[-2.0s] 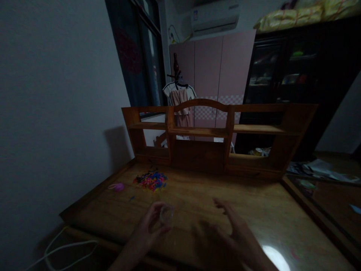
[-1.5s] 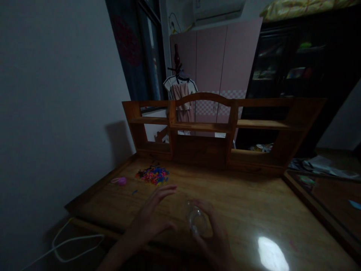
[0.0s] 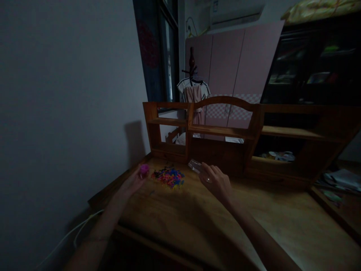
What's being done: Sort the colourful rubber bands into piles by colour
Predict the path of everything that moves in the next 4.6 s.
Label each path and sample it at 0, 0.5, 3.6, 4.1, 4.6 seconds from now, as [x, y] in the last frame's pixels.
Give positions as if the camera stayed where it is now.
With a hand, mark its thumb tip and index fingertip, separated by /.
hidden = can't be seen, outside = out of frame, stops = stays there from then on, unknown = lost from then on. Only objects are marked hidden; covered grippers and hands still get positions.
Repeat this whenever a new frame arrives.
clear plastic bottle: [199, 170] [210, 217] [138, 175] [135, 181] [132, 188]
pink bottle cap: [144, 170] [181, 196] [142, 164] [142, 170] [141, 178]
left hand: [142, 168]/[148, 170] [180, 194]/[182, 189] [146, 172]/[142, 170] unknown
right hand: [203, 176]/[203, 165] [214, 226]/[216, 207] unknown

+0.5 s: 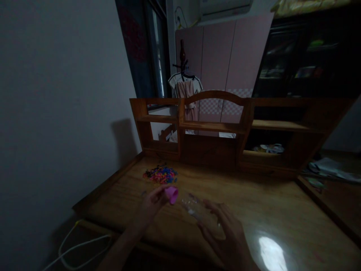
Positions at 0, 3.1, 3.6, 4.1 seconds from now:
clear plastic bottle: [201, 214] [127, 175] [124, 182] [120, 190]
pink bottle cap: [171, 195] [131, 164] [131, 171] [130, 179]
left hand: [169, 193]/[173, 187] [135, 172]/[132, 170] unknown

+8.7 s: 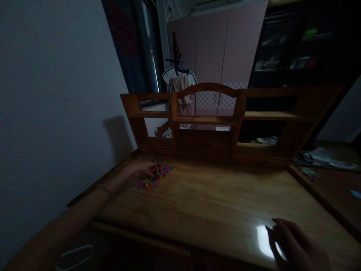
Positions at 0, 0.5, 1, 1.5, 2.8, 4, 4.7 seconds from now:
right hand: [283, 232]/[278, 223] [282, 229]/[278, 224] [284, 230]/[277, 223] [282, 232]/[276, 225] [279, 234]/[274, 225] [157, 169]/[166, 163] [147, 180]/[149, 170]

